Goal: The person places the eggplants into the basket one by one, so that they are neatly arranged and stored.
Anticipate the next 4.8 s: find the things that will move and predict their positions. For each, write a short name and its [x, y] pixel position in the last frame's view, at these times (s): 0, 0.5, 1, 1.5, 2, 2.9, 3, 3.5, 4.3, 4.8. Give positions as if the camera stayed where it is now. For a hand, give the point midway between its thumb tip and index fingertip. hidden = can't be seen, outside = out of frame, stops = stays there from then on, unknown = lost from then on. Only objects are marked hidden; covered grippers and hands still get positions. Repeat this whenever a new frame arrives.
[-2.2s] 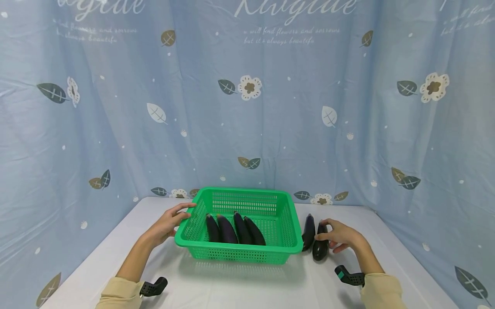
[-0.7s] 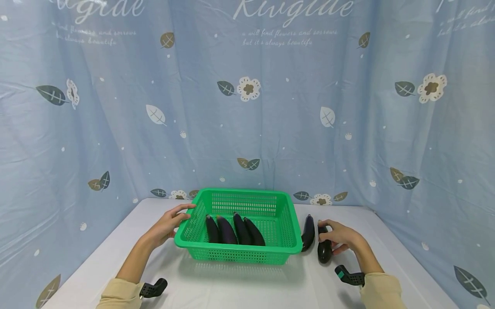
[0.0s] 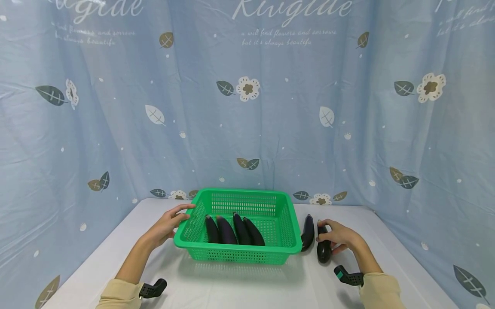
dark purple eggplant: [323, 244] [325, 244] [325, 241] [324, 238] [323, 235] [321, 232] [321, 232] [319, 231] [313, 229] [311, 228]
right hand: [319, 234] [319, 234] [319, 232] [319, 229] [318, 226] [315, 223] [314, 223] [311, 222] [307, 219] [304, 218]

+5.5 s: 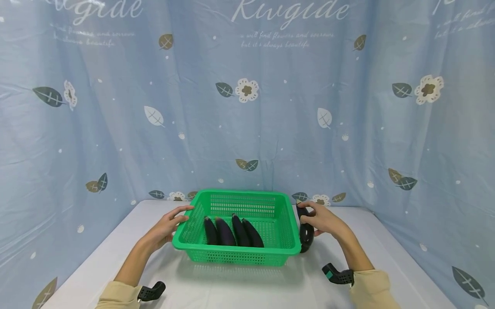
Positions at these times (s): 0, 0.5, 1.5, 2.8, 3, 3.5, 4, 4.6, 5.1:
dark purple eggplant: [306, 225] [302, 220] [287, 216] [271, 224] [270, 227] [268, 231] [268, 232] [265, 234] [264, 235]
right hand: [299, 215] [296, 208] [280, 205] [263, 215] [261, 217] [258, 222] [257, 224] [259, 228] [258, 232]

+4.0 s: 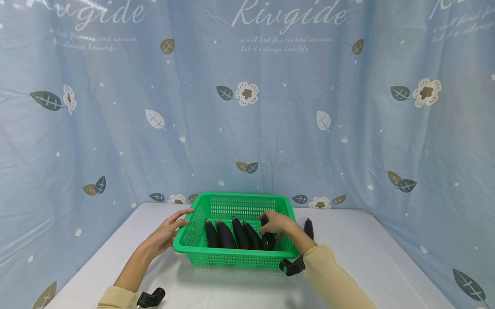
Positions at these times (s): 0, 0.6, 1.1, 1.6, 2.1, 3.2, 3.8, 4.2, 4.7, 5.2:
right hand: [257, 227] [259, 231] [258, 235] [258, 235] [258, 233] [264, 223] [277, 217] [286, 215] [293, 215] [300, 220]

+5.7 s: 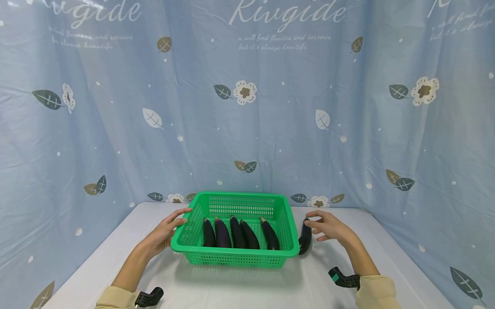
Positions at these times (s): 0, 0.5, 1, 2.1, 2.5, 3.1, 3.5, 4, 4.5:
right hand: [306, 222] [309, 224] [308, 230] [301, 230] [301, 232] [303, 233] stops

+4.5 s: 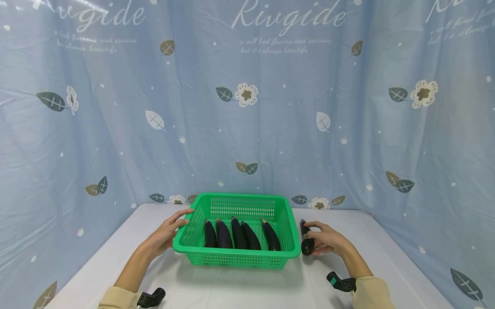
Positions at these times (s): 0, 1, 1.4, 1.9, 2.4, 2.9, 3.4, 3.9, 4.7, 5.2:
dark purple eggplant: [308, 238] [309, 234] [310, 231] [310, 227] [308, 224] [306, 221] [302, 219] [294, 215] [281, 215] [274, 217]
right hand: [306, 234] [308, 230] [307, 226] [306, 221] [305, 216] [302, 215] [299, 213] [291, 209] [275, 210] [267, 213]

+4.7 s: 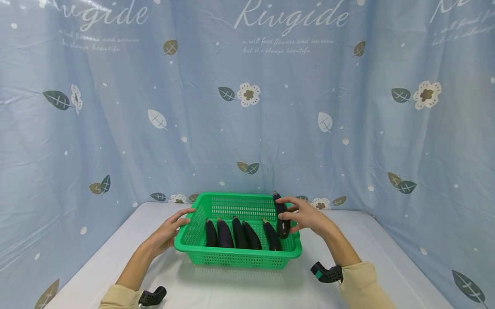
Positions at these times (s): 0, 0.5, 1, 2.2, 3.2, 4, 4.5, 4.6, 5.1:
dark purple eggplant: [282, 215] [275, 217] [268, 221] [262, 230] [261, 234] stops
right hand: [277, 210] [269, 213] [262, 216] [255, 227] stops

